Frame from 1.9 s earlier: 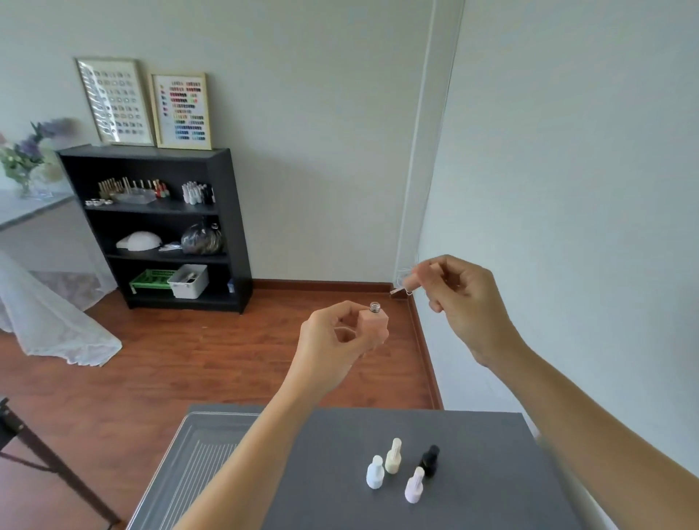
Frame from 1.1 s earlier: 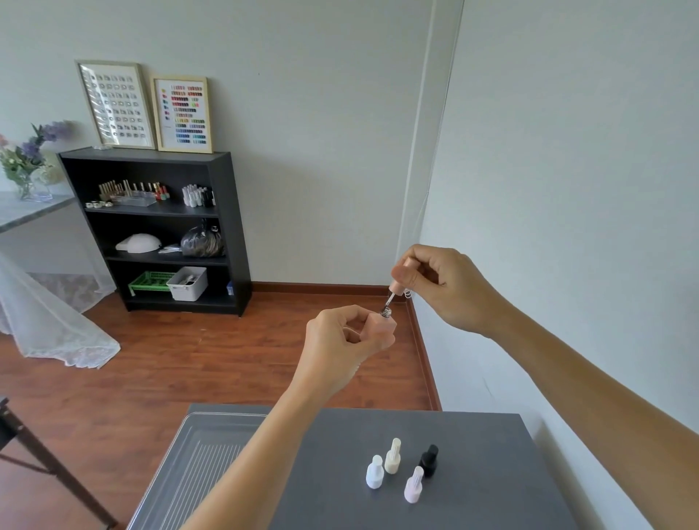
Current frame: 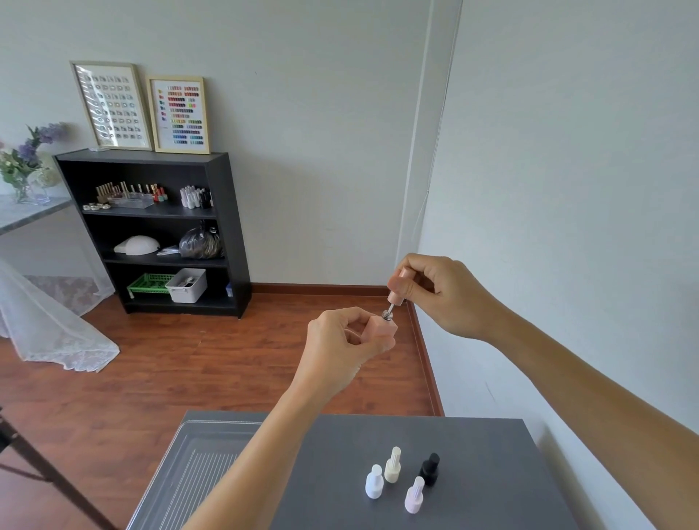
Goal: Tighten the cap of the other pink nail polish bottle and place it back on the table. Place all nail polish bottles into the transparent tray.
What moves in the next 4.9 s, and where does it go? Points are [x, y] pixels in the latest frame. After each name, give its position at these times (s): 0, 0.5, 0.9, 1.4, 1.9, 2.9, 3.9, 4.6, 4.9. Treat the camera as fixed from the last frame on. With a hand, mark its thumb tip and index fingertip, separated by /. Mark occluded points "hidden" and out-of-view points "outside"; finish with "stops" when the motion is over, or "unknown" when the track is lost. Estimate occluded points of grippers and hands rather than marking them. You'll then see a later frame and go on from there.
square peach-pink nail polish bottle: [380, 329] [381, 326] [383, 325] [383, 326] [383, 328] [395, 348] [452, 432] [332, 408] [246, 420]
peach-pink cap with brush: [399, 291] [389, 303] [392, 304] [392, 303] [392, 306] [403, 328] [458, 413] [338, 389] [254, 402]
pale pink nail polish bottle: [415, 496] [415, 496] [415, 496] [415, 496] [415, 496] [415, 496] [423, 490] [296, 435] [212, 431]
left hand: [393, 340]/[387, 329] [395, 337]/[388, 327] [396, 335]/[388, 328] [397, 333]/[394, 328] [399, 334]/[395, 328] [405, 356]/[402, 352] [406, 489]/[423, 493] [290, 430]/[291, 426] [205, 424]/[209, 419]
right hand: [388, 276]/[396, 292] [379, 289]/[378, 285] [374, 292]/[404, 298] [380, 286]/[393, 291] [379, 295]/[383, 284] [401, 319]/[399, 318] [458, 406]/[458, 405] [336, 387]/[337, 385] [256, 404]/[257, 401]

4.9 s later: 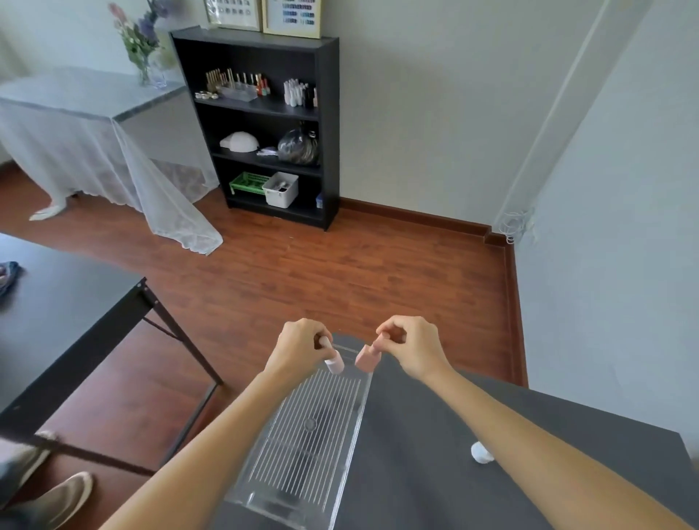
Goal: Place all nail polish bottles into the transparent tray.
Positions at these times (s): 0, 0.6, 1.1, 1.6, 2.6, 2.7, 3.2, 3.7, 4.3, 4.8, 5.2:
peach-pink cap with brush: [379, 343] [362, 357] stops
white nail polish bottle: [481, 452] [481, 452] [481, 452] [481, 452] [423, 395] [390, 379] [307, 353] [319, 354] stops
cream nail polish bottle: [511, 440] [511, 440] [511, 440] [511, 440] [464, 384] [436, 371] [328, 354] [330, 354] stops
left hand: [326, 350]/[329, 346] [336, 355]/[342, 356] [345, 355]/[353, 328] [492, 443]/[497, 417] [418, 389]/[420, 388] [384, 377]/[386, 374] [301, 350]/[305, 352] [312, 351]/[317, 350] [341, 406]/[341, 385] [353, 463]/[345, 422] [353, 466]/[345, 421]
right hand: [379, 344]/[381, 342] [365, 364]/[361, 362] [383, 363]/[380, 348] [550, 438]/[527, 417] [477, 378]/[473, 375] [445, 362]/[445, 358] [333, 345]/[329, 340] [338, 345]/[334, 343] [413, 376]/[411, 366] [574, 467]/[566, 444] [557, 456]/[552, 448]

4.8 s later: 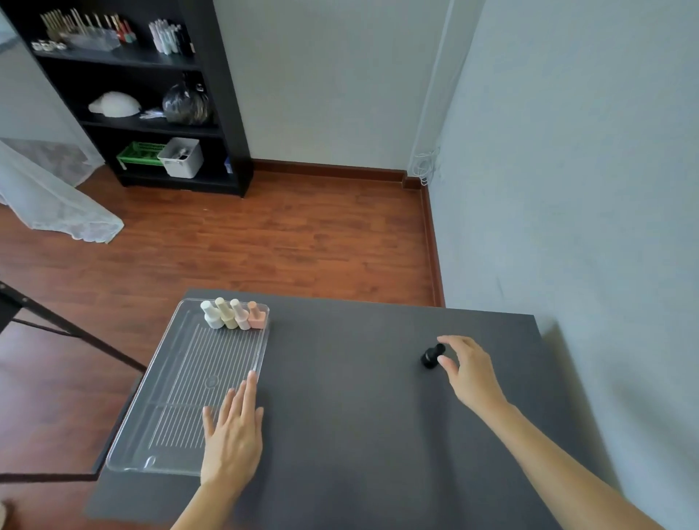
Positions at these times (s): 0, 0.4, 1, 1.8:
black nail polish bottle: [433, 356] [426, 359] [237, 319] [183, 316]
left hand: [256, 407]/[244, 373] [254, 409]/[241, 371] [160, 396]/[143, 383] [175, 413]/[160, 407]
right hand: [445, 360]/[440, 343] [433, 356]/[430, 350] [250, 315]/[247, 309] [184, 309]/[186, 300]

